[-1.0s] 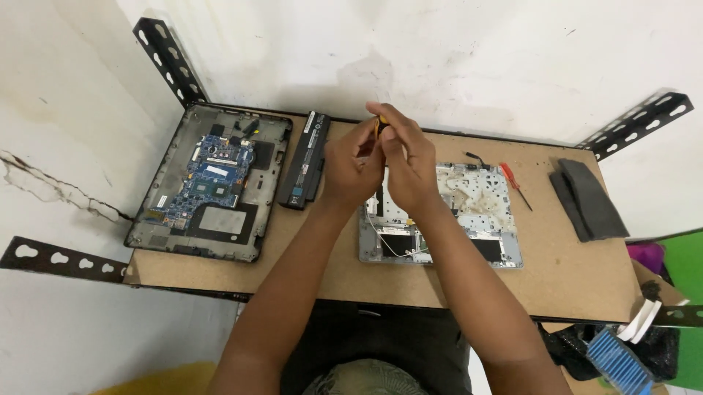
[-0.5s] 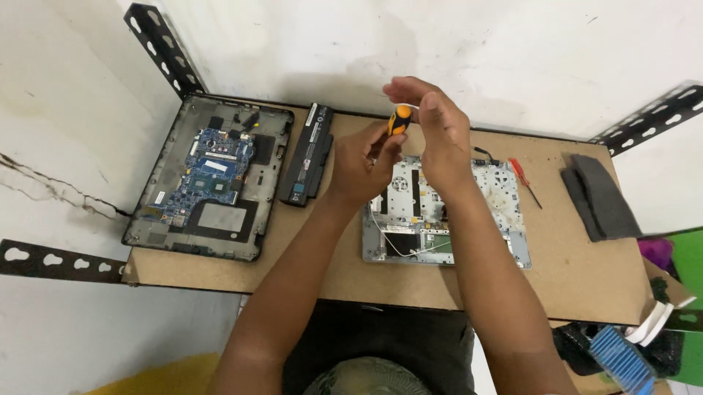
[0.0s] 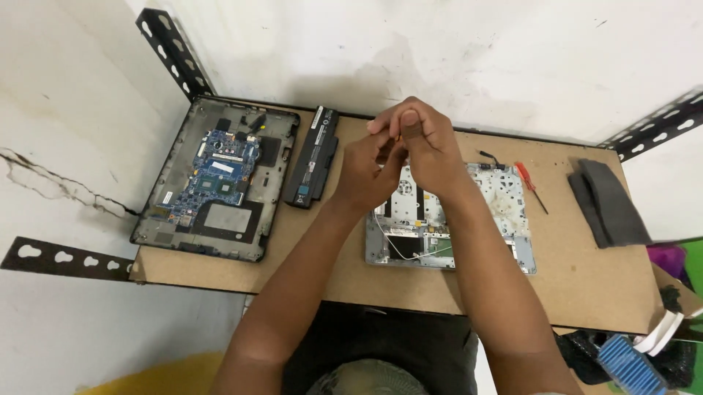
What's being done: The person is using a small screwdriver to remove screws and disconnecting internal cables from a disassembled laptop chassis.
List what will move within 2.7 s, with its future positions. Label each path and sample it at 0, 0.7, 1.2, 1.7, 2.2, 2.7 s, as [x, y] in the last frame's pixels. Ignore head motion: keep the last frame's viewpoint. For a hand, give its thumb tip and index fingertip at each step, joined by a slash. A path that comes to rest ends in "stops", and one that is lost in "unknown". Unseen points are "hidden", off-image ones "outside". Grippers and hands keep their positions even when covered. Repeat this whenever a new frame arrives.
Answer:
left hand: [406, 140]/[411, 144] [406, 141]/[394, 163] [405, 141]/[402, 157] [407, 144]/[411, 147] [407, 145]/[399, 165] [405, 147]/[384, 168]
right hand: [402, 110]/[385, 138] [405, 115]/[393, 141] [405, 110]/[394, 132] [405, 108]/[395, 121] [411, 114]/[396, 128] [399, 110]/[400, 124]

